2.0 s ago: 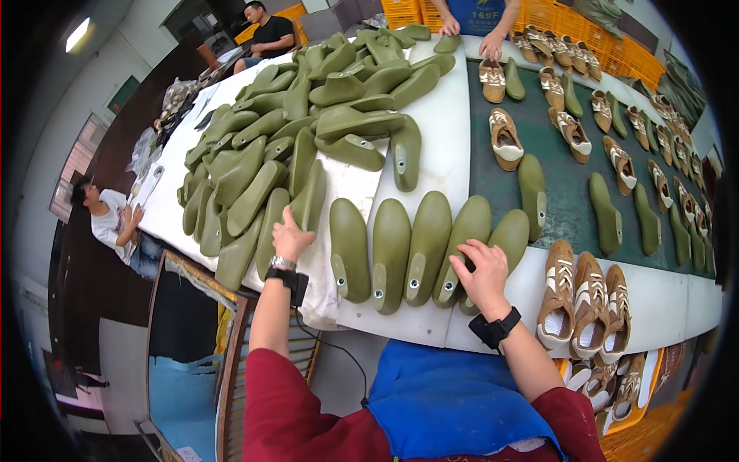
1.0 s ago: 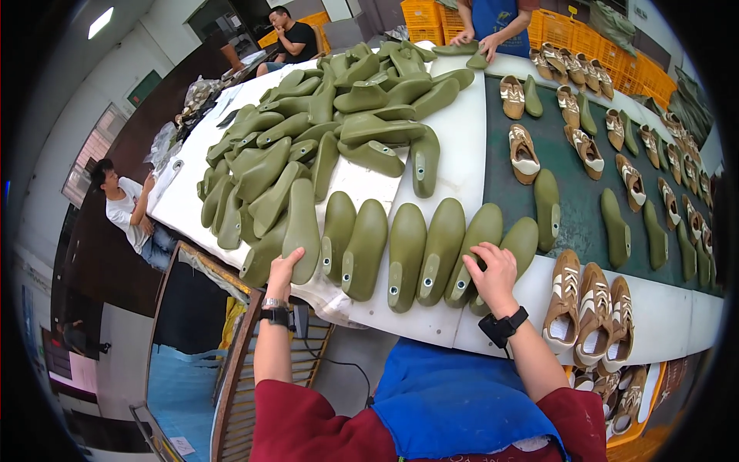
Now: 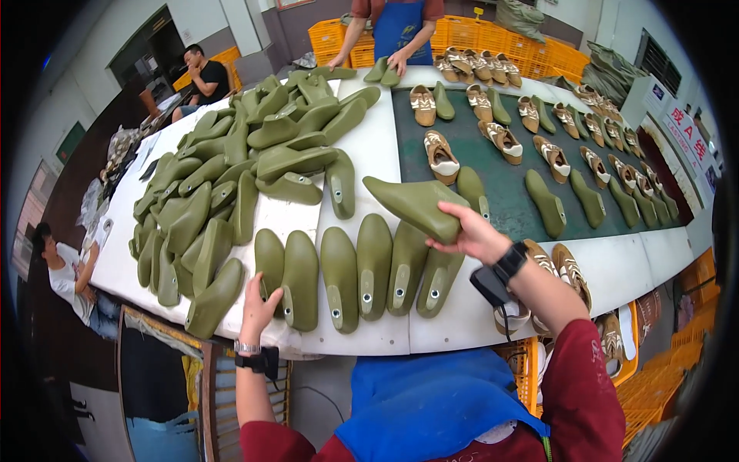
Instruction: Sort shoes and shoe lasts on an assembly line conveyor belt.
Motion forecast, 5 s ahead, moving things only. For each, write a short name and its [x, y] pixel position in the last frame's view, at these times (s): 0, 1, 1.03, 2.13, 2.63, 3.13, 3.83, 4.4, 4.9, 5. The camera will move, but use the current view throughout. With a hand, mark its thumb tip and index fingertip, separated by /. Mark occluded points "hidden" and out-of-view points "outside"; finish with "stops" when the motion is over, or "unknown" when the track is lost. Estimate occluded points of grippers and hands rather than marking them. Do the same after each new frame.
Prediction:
green plastic shoe last: [418, 206] [443, 192] [442, 189] [373, 175] stops
left hand: [278, 290]/[261, 270] [283, 277]/[280, 269] [282, 276]/[278, 268] [291, 271]/[285, 269] [294, 269]/[288, 268] [289, 267]/[284, 267] [280, 272]/[276, 275] [277, 273]/[274, 276] stops
right hand: [441, 203]/[430, 211] [445, 182]/[443, 187] [450, 182]/[445, 186] [388, 237]/[389, 235] [399, 261]/[404, 248] [386, 267]/[395, 263] [392, 266]/[395, 259] stops

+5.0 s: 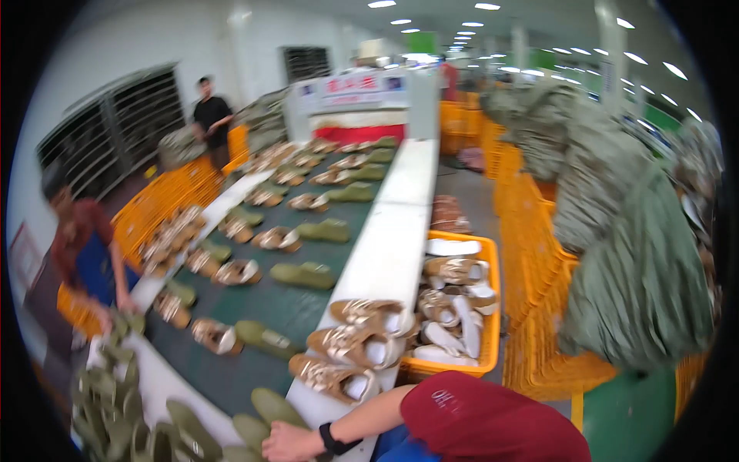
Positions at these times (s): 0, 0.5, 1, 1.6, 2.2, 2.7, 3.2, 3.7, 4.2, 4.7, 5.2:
green plastic shoe last: [281, 413] [281, 413] [276, 425] [285, 401] [221, 375] [222, 393] [234, 378] stops
brown and white sneaker: [334, 379] [334, 379] [334, 379] [334, 379] [334, 379] [334, 379] [334, 375] [328, 385] [291, 346] [266, 425] [247, 414]
right hand: [275, 459]/[271, 454] [281, 450]/[274, 445] [290, 440]/[274, 432] [288, 384]/[279, 374] [240, 386]/[231, 379] [259, 411]/[244, 404] [372, 404]/[364, 394] [358, 396]/[362, 388] [337, 330]/[316, 343] [286, 400]/[288, 415] [282, 404]/[278, 412]

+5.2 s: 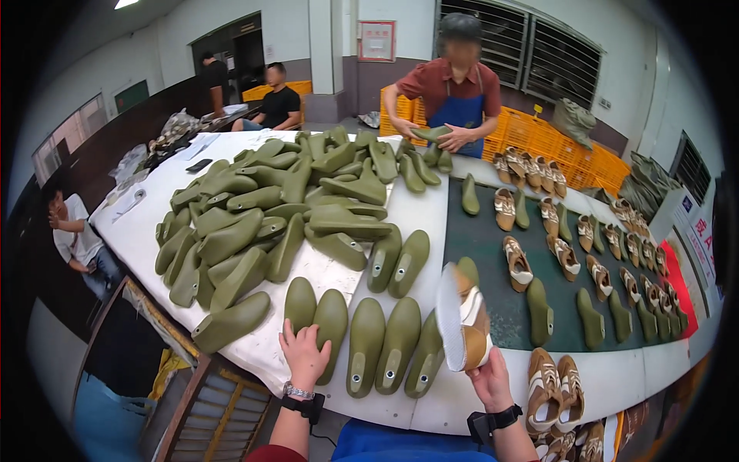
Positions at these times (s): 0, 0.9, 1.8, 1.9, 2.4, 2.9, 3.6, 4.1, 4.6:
brown and white sneaker: [463, 318] [456, 303] [444, 339] [451, 359] [465, 356] [467, 378] [455, 269] [459, 249] [459, 249]
left hand: [329, 343]/[317, 327] [323, 344]/[313, 328] [313, 339]/[298, 324] [317, 334]/[306, 320] [366, 328]/[356, 314] [315, 344]/[309, 324] [318, 358]/[312, 339] [317, 340]/[315, 322] [308, 335]/[306, 318]
right hand: [490, 348]/[479, 346] [434, 365]/[436, 350] [448, 378]/[457, 373] [444, 401]/[455, 397] [454, 416]/[466, 413] [463, 424]/[469, 414] [458, 283]/[461, 270] [589, 364]/[585, 356] unknown

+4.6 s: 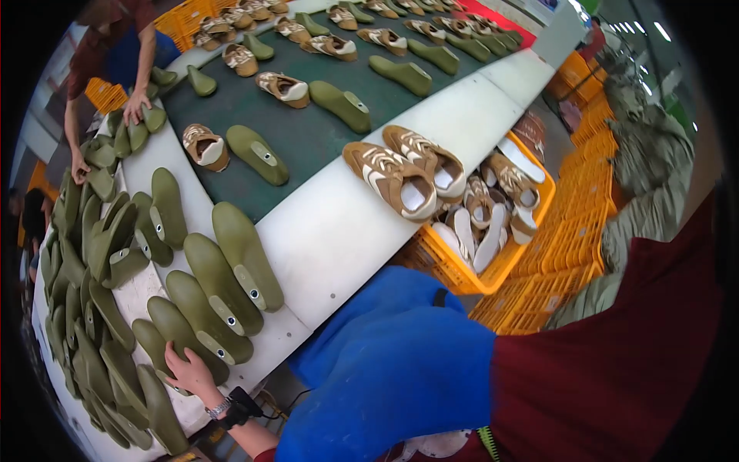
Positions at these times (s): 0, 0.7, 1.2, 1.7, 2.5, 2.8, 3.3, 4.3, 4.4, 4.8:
brown and white sneaker: [390, 179] [390, 179] [390, 179] [390, 179] [390, 179] [390, 179] [374, 191] [339, 216] [333, 219] [333, 222]
brown and white sneaker: [425, 161] [425, 161] [425, 161] [425, 161] [425, 161] [425, 161] [411, 172] [381, 198] [374, 194] [372, 197]
brown and white sneaker: hidden hidden hidden hidden [451, 254] [515, 223] [448, 188] [303, 251] [299, 249] [294, 240]
brown and white sneaker: hidden hidden hidden hidden hidden [498, 227] [361, 140] [406, 174] [399, 168] [402, 174]
left hand: [184, 351]/[168, 343] [190, 350]/[173, 342] [197, 319]/[177, 309] [400, 238]/[407, 213] [399, 258]/[405, 235] [409, 262]/[415, 243] [397, 259]/[349, 190] [358, 288]/[351, 249] [348, 293]/[344, 258] [332, 286]/[333, 261]

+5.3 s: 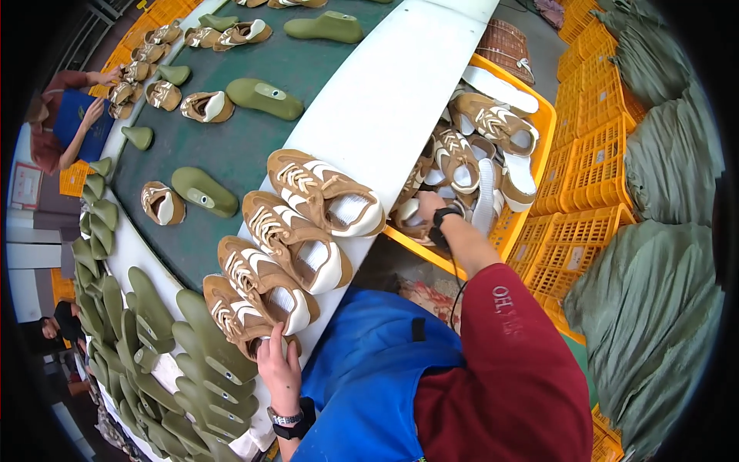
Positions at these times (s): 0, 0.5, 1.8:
brown and white sneaker: [416, 215] [485, 203] [351, 94]
right hand: [419, 210]/[420, 202] [493, 184]/[485, 176] [386, 89]/[393, 94]

